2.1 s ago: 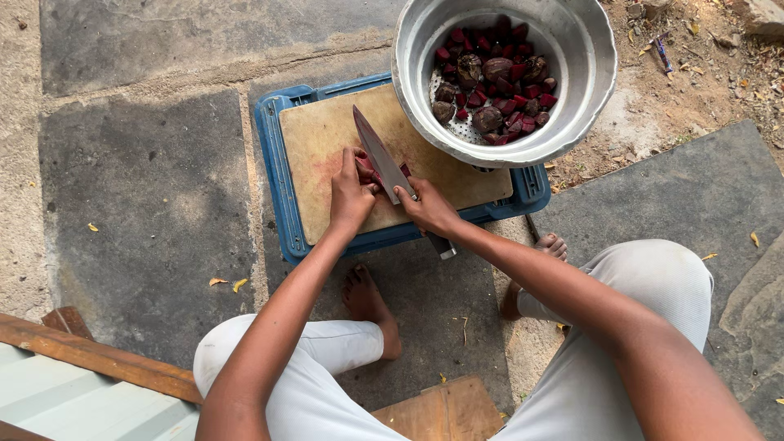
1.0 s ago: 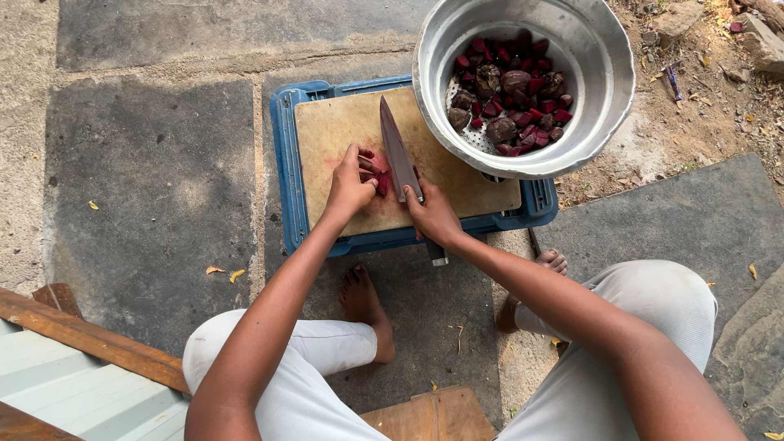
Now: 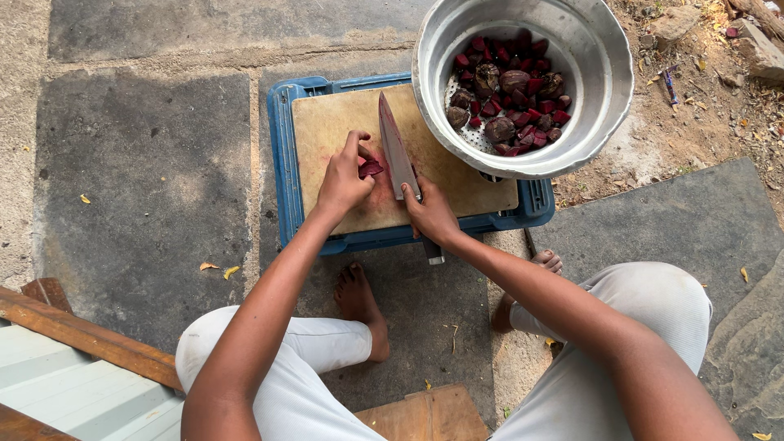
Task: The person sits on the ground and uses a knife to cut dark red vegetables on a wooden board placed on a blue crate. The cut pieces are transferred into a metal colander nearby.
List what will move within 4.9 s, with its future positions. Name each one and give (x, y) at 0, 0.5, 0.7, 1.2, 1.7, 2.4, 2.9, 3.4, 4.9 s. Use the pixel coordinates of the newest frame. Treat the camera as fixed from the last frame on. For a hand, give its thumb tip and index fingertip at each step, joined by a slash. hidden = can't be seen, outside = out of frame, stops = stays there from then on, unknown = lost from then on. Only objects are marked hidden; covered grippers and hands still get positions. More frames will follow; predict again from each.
dark red beetroot wedge: (370, 168) (367, 162) (369, 161) (373, 168) (380, 177) stops
left hand: (365, 176)/(366, 138) (369, 169)/(356, 142) (368, 164)/(355, 143) (375, 169)/(366, 143) (383, 177)/(370, 154) (382, 177)/(371, 158) (382, 176)/(370, 155) (383, 178)/(366, 148) (382, 176)/(366, 151)

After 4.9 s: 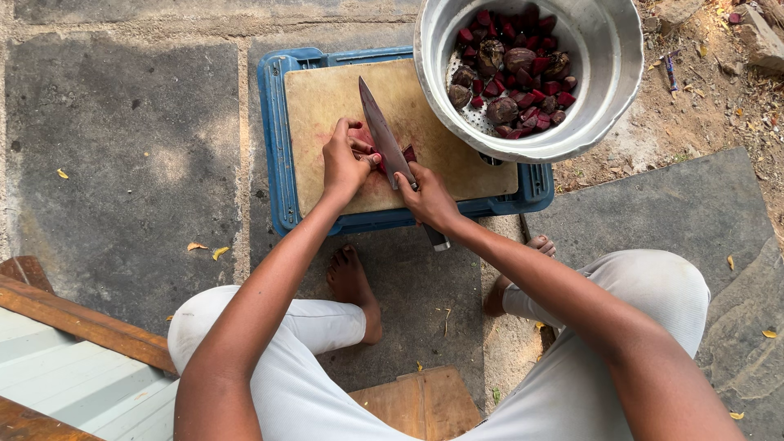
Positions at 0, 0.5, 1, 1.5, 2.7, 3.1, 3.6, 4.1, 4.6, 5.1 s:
large kitchen knife with black handle: (398, 165) (399, 160) (404, 159) (399, 162) (413, 142) (419, 133) (414, 133) (412, 131) (407, 135) (403, 141)
dark red beetroot wedge: (380, 163) (381, 159) (384, 156) (381, 159) (389, 165) (392, 168) (398, 170) (397, 170) stops
left hand: (378, 157)/(361, 128) (380, 152)/(361, 124) (378, 155)/(364, 127) (377, 155)/(364, 129) (383, 160)/(380, 127) (400, 182)/(387, 128) (407, 194)/(397, 127) (403, 194)/(396, 128) (402, 192)/(395, 126) (397, 188)/(388, 125)
right hand: (395, 176)/(395, 176) (398, 170)/(401, 180) (399, 167)/(403, 179) (395, 172)/(398, 176) (413, 165)/(415, 169) (411, 162)/(421, 163) (408, 163)/(417, 159) (408, 164)/(413, 158) (404, 169)/(410, 158) (401, 176)/(410, 172)

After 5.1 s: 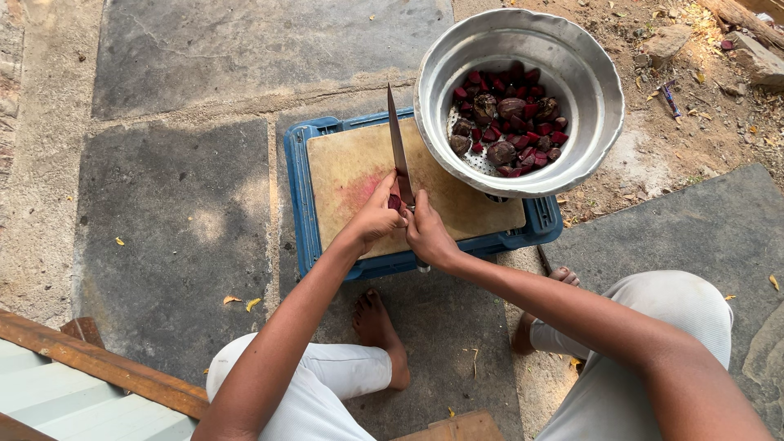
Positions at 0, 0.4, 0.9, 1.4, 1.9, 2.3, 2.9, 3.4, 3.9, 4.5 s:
large kitchen knife with black handle: (404, 181) (402, 189) (403, 184) (412, 176) (406, 172) (401, 173) (387, 192) (397, 193) (417, 199) (575, 176)
left hand: (402, 222)/(391, 170) (389, 204)/(379, 154) (382, 205)/(382, 164) (397, 217)/(401, 178) (406, 224)/(391, 166) (407, 224)/(392, 166) (382, 200)/(351, 137) (353, 179)/(347, 145) (347, 162)/(344, 146) (348, 229)/(350, 209)
right hand: (406, 212)/(413, 208) (405, 217)/(411, 210) (405, 213)/(410, 209) (410, 198)/(411, 199) (405, 206)/(411, 198) (401, 213)/(406, 197) (395, 229)/(395, 220) (402, 222)/(407, 211) (418, 217)/(417, 212) (566, 182)/(568, 179)

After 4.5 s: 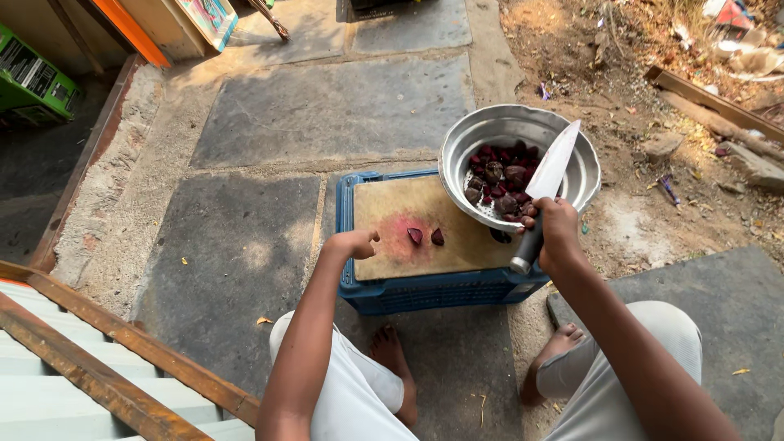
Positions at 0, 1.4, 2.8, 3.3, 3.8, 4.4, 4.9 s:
large kitchen knife with black handle: (541, 196) (517, 195) (509, 203) (503, 203) (494, 202) (494, 202) (485, 205)
left hand: (372, 251)/(375, 238) (259, 171)/(307, 157) (328, 174)/(344, 177) (366, 188)/(359, 172) (400, 244)/(381, 208) (400, 246)/(379, 214) (403, 251)/(384, 218)
right hand: (535, 200)/(537, 199) (510, 202)/(512, 201) (503, 209)/(503, 210) (497, 210)/(497, 209) (488, 209)/(489, 208) (487, 210)/(487, 210) (478, 212)/(478, 211)

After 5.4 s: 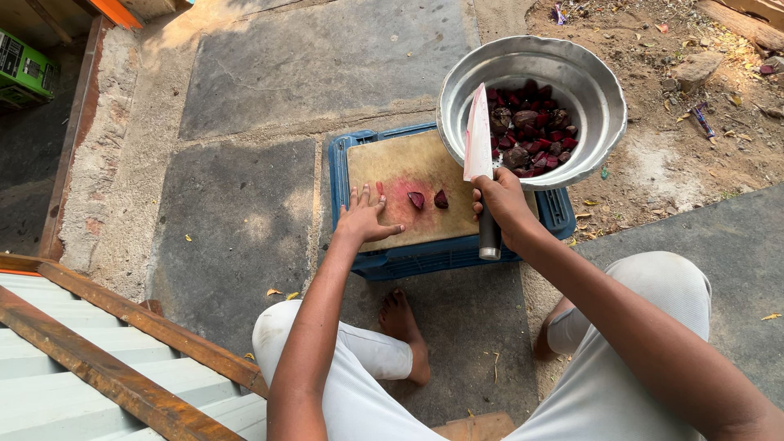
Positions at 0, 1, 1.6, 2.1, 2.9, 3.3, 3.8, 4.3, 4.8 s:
large kitchen knife with black handle: (481, 172) (459, 195) (441, 212) (435, 212) (432, 221) (449, 248) (456, 209) (484, 171) (487, 176)
dark red beetroot wedge: (416, 198) (418, 201) (409, 209) (411, 211) (410, 206) (414, 210) (417, 207) (359, 165) (426, 171)
left hand: (404, 231)/(383, 196) (411, 207)/(419, 192) (415, 217)/(412, 206) (412, 215)/(410, 208) (415, 213)/(407, 208) (417, 213)/(408, 211) (419, 226)/(417, 205) (371, 162)/(363, 164) (426, 188)/(432, 176)
right hand: (474, 180)/(475, 180) (452, 200)/(457, 202) (444, 216)/(451, 214) (439, 221)/(447, 224) (435, 235)/(442, 229) (451, 261)/(460, 255) (457, 220)/(467, 221) (478, 185)/(482, 190) (479, 192)/(484, 196)

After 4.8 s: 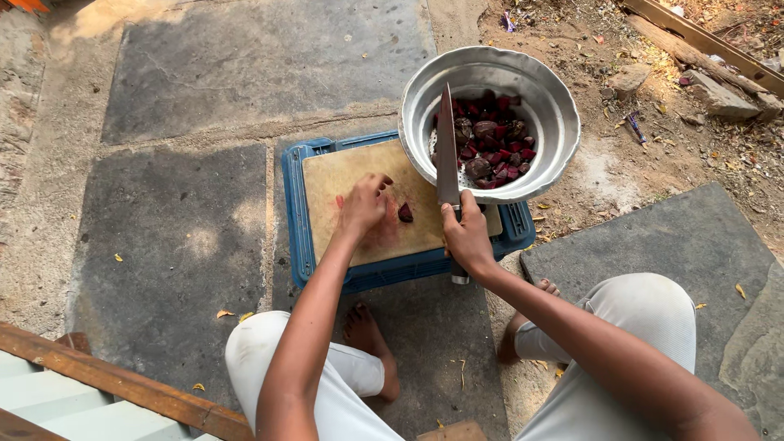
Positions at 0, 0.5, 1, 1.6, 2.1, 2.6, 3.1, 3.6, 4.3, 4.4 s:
large kitchen knife with black handle: (450, 187) (406, 192) (399, 218) (389, 217) (388, 217) (394, 213) (398, 219) (413, 243) (446, 185) (470, 169)
dark red beetroot wedge: (404, 213) (380, 209) (373, 210) (367, 206) (369, 203) (371, 205) (379, 205) (384, 210) (331, 158) (339, 141)
left hand: (384, 196)/(390, 183) (385, 209)/(381, 204) (377, 217)/(373, 206) (381, 213)/(374, 204) (378, 213)/(375, 201) (378, 212)/(374, 203) (380, 213)/(372, 208) (381, 215)/(372, 205) (342, 158)/(329, 151) (355, 132)/(343, 129)
right hand: (443, 204)/(447, 207) (404, 209)/(413, 214) (395, 226)/(406, 229) (387, 231)/(395, 232) (389, 232)/(396, 229) (395, 226)/(403, 220) (402, 234)/(406, 224) (412, 256)/(423, 257) (449, 195)/(443, 201) (471, 180)/(465, 188)

